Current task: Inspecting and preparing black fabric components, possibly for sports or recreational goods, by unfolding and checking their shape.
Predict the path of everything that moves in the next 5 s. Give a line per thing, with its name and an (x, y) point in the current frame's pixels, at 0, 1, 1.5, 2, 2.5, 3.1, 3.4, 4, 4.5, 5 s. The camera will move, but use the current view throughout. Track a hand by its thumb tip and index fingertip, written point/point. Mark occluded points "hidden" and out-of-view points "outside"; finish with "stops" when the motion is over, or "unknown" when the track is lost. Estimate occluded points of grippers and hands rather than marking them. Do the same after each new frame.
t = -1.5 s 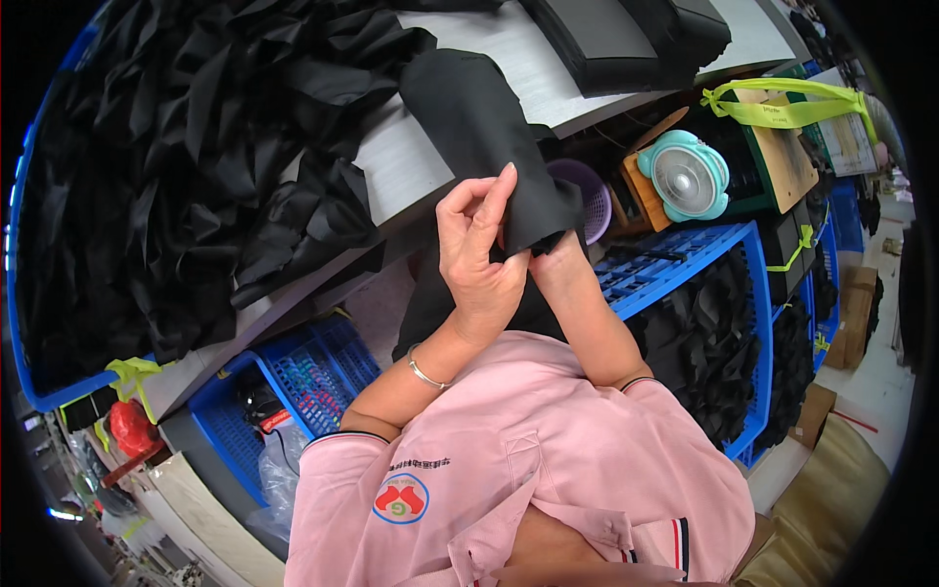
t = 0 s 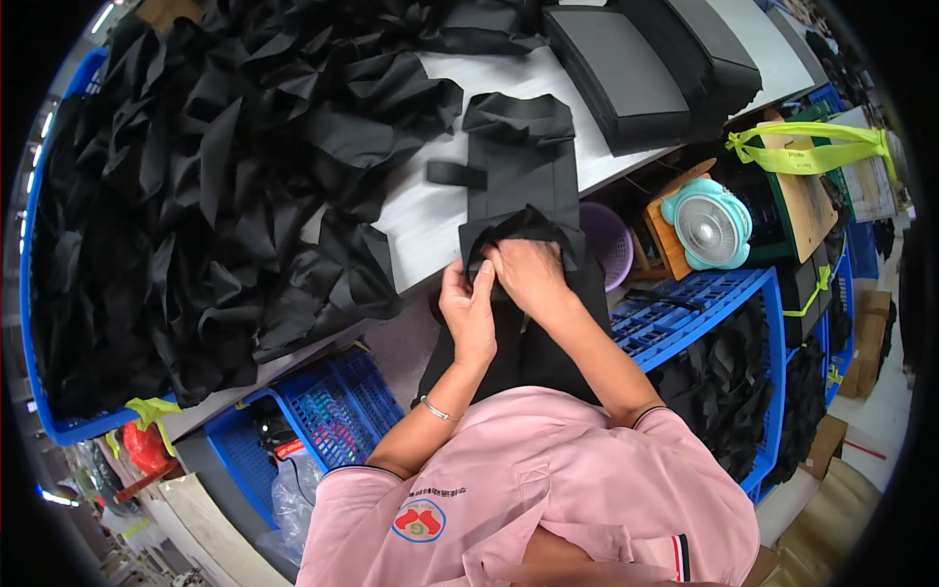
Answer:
black fabric sleeve with strap: (521, 183) (514, 307) (674, 334) (710, 359) hidden hidden hidden hidden hidden hidden
black fabric sleeve with strap: hidden hidden hidden (474, 30) (474, 30) (522, 166) (547, 173) (559, 237) (593, 258) (602, 211)
left hand: (491, 266)/(480, 253) (474, 305)/(484, 290) (548, 326)/(548, 299) (517, 299)/(520, 287) (513, 300)/(521, 290) (521, 240)/(505, 190) (533, 217)/(542, 202) (597, 370)/(606, 358) (537, 240)/(540, 239) (608, 379)/(592, 311)
right hand: (488, 248)/(498, 255) (571, 285)/(557, 277) (706, 340)/(702, 339) (760, 314)/(759, 309) (516, 47)/(507, 32) (585, 189)/(570, 193) (604, 220)/(608, 211) (570, 201)/(560, 178) (547, 279)/(529, 243) (557, 258)/(544, 223)

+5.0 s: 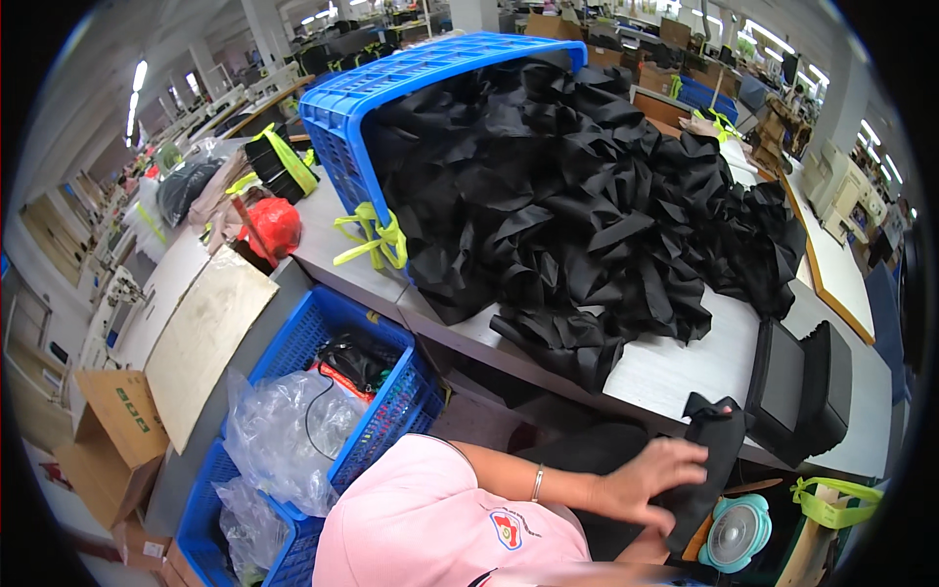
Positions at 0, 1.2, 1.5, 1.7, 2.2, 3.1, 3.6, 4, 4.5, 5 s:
black fabric sleeve with strap: (704, 458) (655, 489) (652, 480) (642, 502) (611, 460) (607, 431) (593, 441) (595, 446) (627, 464) (619, 444)
left hand: (666, 521)/(698, 469) (712, 437)/(707, 438) (683, 406)/(683, 417) (666, 460)/(670, 474) (664, 436)/(681, 422) (643, 439)/(659, 417) (615, 444)/(631, 421) (609, 452)/(625, 430) (605, 461)/(624, 451) (618, 452)/(637, 433)
right hand: (685, 445)/(692, 426) (697, 450)/(709, 437) (691, 458)/(684, 448) (691, 444)/(682, 455) (605, 455)/(594, 457) (670, 449)/(669, 446) (647, 458)/(653, 453) (640, 459)/(639, 462) (700, 437)/(685, 440) (668, 462)/(694, 445)

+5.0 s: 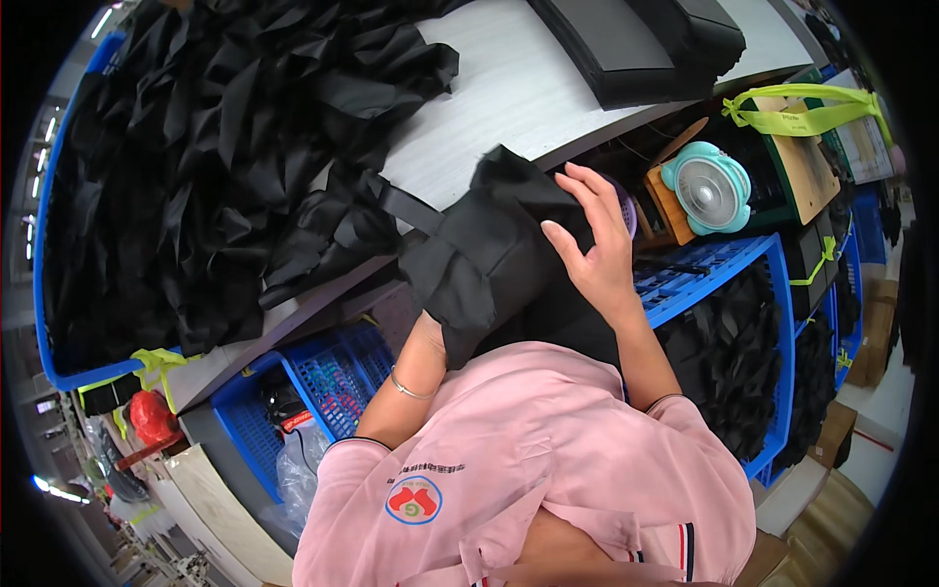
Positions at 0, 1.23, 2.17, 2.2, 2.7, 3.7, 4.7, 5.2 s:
black fabric sleeve with strap: (487, 249) (540, 135) (513, 93) (513, 90) (510, 88) (510, 88) (527, 70) (542, 126)
dark gray foam sheet: (613, 29) (613, 29) (613, 29) (613, 29) (613, 29) (581, 229) (560, 218) hidden
left hand: (496, 255)/(495, 218) (464, 142)/(503, 137) (479, 152)/(458, 123) (465, 149)/(447, 119) (481, 162)/(456, 134) (564, 211)/(605, 196) (514, 156)/(539, 119) (548, 243)/(573, 202)
right hand: (549, 229)/(559, 188) (584, 163)/(558, 149) (555, 141)/(568, 117) (564, 141)/(576, 115) (597, 59)/(620, 48) (599, 297)/(593, 284) (571, 216)/(570, 183) (553, 181)/(549, 168)

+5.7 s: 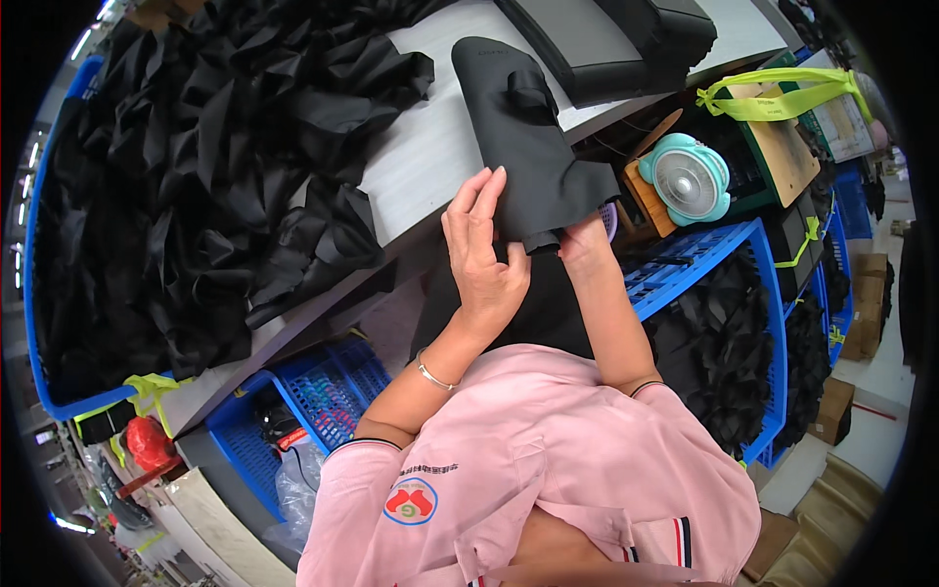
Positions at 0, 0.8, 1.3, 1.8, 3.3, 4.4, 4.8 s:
black fabric sleeve with strap: (528, 147) (523, 152) (507, 135) (496, 121) (488, 105) (505, 225) (515, 255)
left hand: (507, 238)/(501, 174) (498, 249)/(512, 196) (452, 233)/(448, 197) (485, 218)/(492, 220) (536, 170)/(536, 160) (477, 248)/(466, 219) (485, 260)/(488, 233)
right hand: (557, 161)/(529, 152) (552, 166)/(534, 153) (506, 180)/(505, 156) (486, 201)/(485, 179) (471, 210)/(465, 194) (564, 241)/(563, 238) (537, 256)/(530, 235)

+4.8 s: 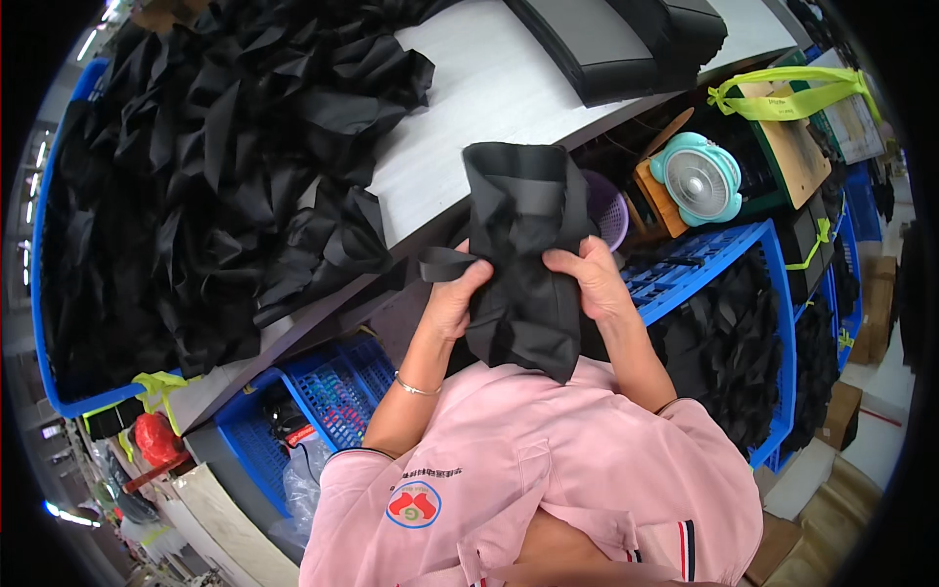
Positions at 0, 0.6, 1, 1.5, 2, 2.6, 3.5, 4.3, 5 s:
black fabric sleeve with strap: (524, 257) (525, 259) (528, 262) (531, 273) (501, 239) (621, 255) hidden hidden hidden
black fabric sleeve with strap: hidden hidden hidden hidden hidden hidden hidden (499, 106) (547, 179)
left hand: (494, 261)/(497, 233) (512, 255)/(505, 236) (516, 270)/(516, 261) (517, 270)/(511, 268) (483, 256)/(486, 253) (523, 275)/(524, 253) (507, 270)/(511, 263) (493, 150)/(490, 130) (577, 289)/(573, 286)
right hand: (546, 257)/(540, 236) (546, 245)/(545, 238) (555, 242)/(558, 228) (530, 234)/(560, 240) (584, 231)/(578, 224) (650, 280)/(659, 260) (508, 136)/(504, 121) (538, 147)/(533, 128) (522, 191)/(520, 178)

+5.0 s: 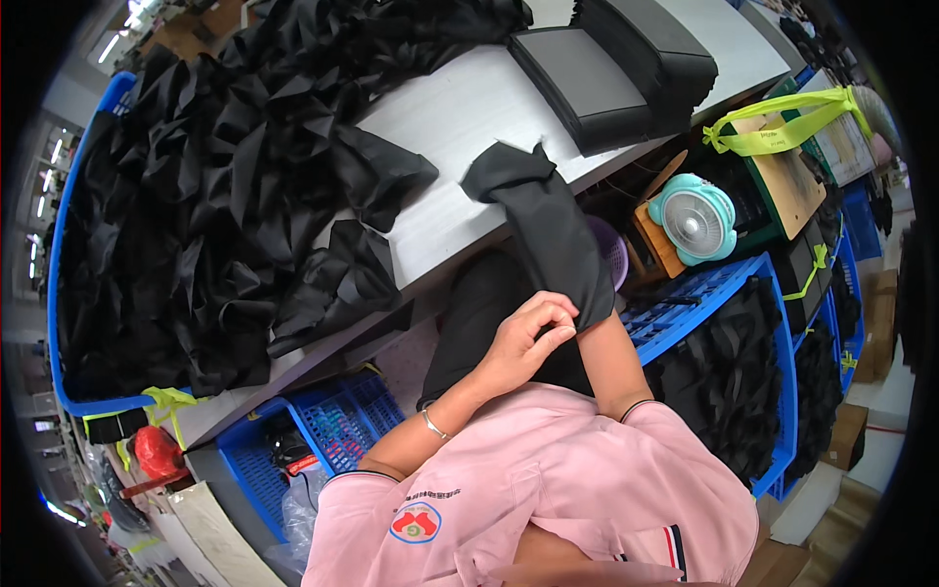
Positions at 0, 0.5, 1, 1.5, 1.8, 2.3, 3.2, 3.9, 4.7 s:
black fabric sleeve with strap: (546, 227) (566, 290) (570, 221) (465, 259) (517, 279) (559, 339) (470, 317) (486, 304) (487, 299)
left hand: (572, 331)/(568, 328) (497, 248)/(505, 221) (536, 295)/(533, 281) (416, 174)/(417, 171) (500, 224)/(498, 224) (520, 311)/(549, 300) (489, 242)/(481, 207) (533, 306)/(535, 266) (511, 309)/(510, 271)
right hand: (523, 238)/(522, 227) (528, 267)/(525, 250) (510, 209)/(509, 190) (502, 352)/(488, 337) (534, 269)/(559, 234) (476, 271)/(474, 284) (550, 304)/(539, 306) (545, 275)/(561, 229) (552, 284)/(562, 259)

